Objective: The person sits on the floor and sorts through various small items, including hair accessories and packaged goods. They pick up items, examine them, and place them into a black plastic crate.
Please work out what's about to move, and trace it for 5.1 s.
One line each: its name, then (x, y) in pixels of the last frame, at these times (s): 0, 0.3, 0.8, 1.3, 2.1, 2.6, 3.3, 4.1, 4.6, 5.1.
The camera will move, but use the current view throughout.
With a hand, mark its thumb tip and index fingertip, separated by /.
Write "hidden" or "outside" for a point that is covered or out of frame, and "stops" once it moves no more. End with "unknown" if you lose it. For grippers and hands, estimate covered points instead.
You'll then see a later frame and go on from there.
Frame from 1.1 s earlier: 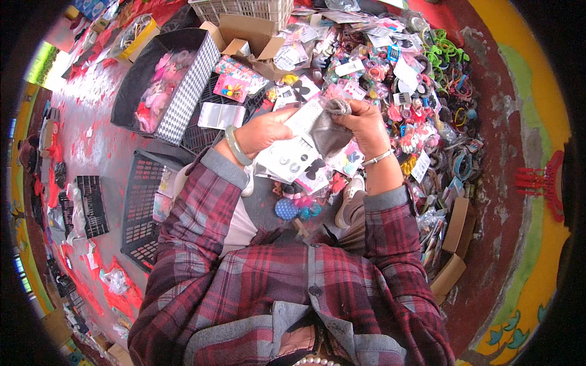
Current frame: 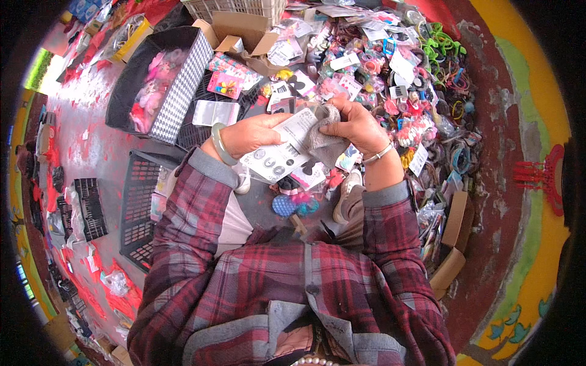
white printed card in clear plastic packet: (284, 146) (286, 151) (278, 129) (284, 134) (280, 84) (279, 93) (275, 74) (308, 77) (300, 135) (293, 145)
gray wiping cloth: (326, 134) (334, 140) (347, 124) (321, 120) (278, 119) (309, 93) (284, 101) (282, 106) (299, 101) (289, 108)
left hand: (285, 142)/(304, 123) (286, 146)/(307, 129) (267, 123)/(285, 102) (281, 120)/(296, 108) (264, 85)/(285, 81) (261, 82)/(284, 76) (258, 76)/(283, 68) (296, 100)/(307, 84) (280, 93)/(300, 82) (285, 110)/(295, 95)
right hand: (322, 131)/(315, 112) (333, 135)/(323, 118) (361, 101)/(352, 91) (322, 110)/(319, 98) (290, 135)/(282, 108) (316, 100)/(316, 86) (286, 122)/(282, 98) (297, 119)/(296, 90) (312, 113)/(313, 87) (306, 120)/(302, 94)

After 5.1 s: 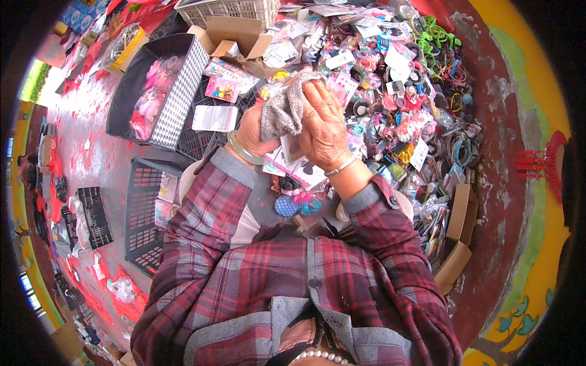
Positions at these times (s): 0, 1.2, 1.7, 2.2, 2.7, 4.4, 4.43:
white printed card in clear plastic packet: (291, 145) (297, 133) (296, 137) (299, 130) (263, 95) hidden hidden
gray wiping cloth: (285, 108) (322, 86) (299, 92) (328, 95) hidden (300, 74) (298, 74)
left hand: (281, 110)/(291, 95) (284, 112)/(307, 97) (281, 103)/(299, 90) (284, 111)/(303, 98) (235, 84)/(249, 72) (276, 88)/(310, 81) (283, 89)/(314, 83)
right hand: (302, 118)/(296, 93) (328, 89)/(315, 83) (317, 108)/(310, 91) (337, 96)/(330, 85) (304, 121)/(307, 95) (297, 109)/(295, 83) (301, 104)/(300, 78)

